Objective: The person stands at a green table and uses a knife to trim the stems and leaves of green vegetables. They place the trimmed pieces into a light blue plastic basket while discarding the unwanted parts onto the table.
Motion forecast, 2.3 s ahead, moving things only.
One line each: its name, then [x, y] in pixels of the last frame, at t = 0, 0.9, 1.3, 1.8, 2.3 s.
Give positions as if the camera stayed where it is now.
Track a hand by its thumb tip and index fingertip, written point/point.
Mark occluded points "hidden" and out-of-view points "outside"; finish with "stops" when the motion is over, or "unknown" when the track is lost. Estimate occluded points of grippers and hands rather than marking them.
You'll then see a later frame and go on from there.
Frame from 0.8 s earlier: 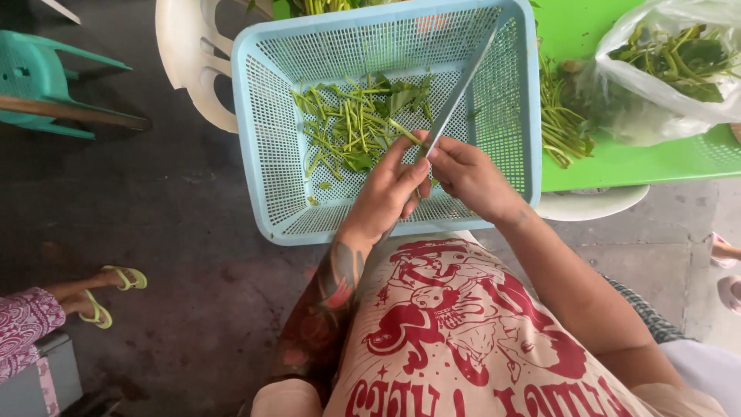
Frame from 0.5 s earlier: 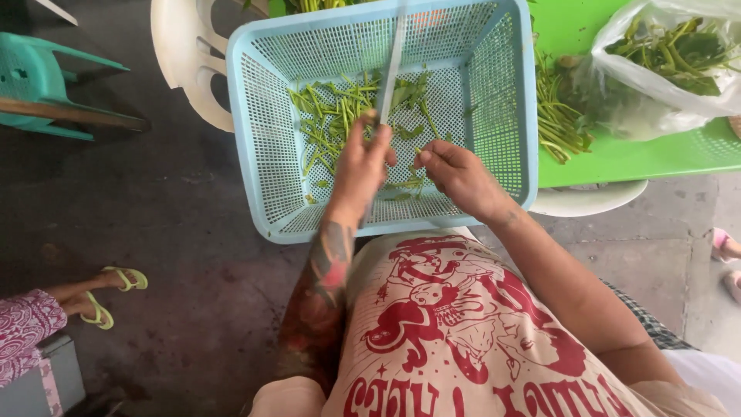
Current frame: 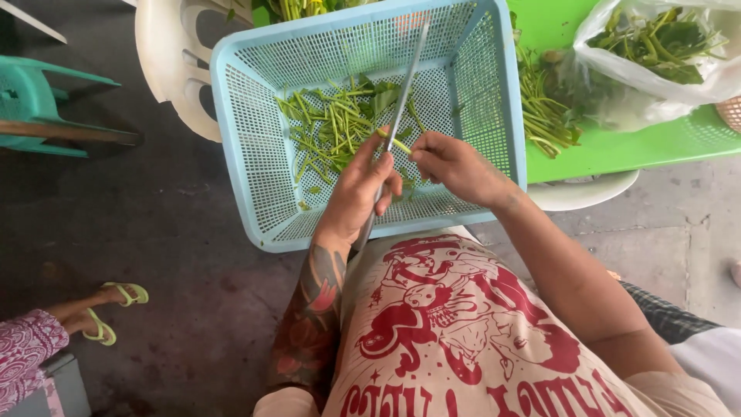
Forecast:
steel kitchen knife: [394, 130] [347, 142] [361, 153] [369, 155] [372, 153]
left hand: [392, 157]/[390, 129] [348, 146]/[355, 140] [363, 159]/[364, 148] [373, 165]/[372, 153] [376, 164]/[381, 153]
right hand: [415, 154]/[410, 161] [616, 59]/[621, 54] [526, 118]/[525, 115] [541, 104]/[538, 107] [693, 19]/[679, 33]

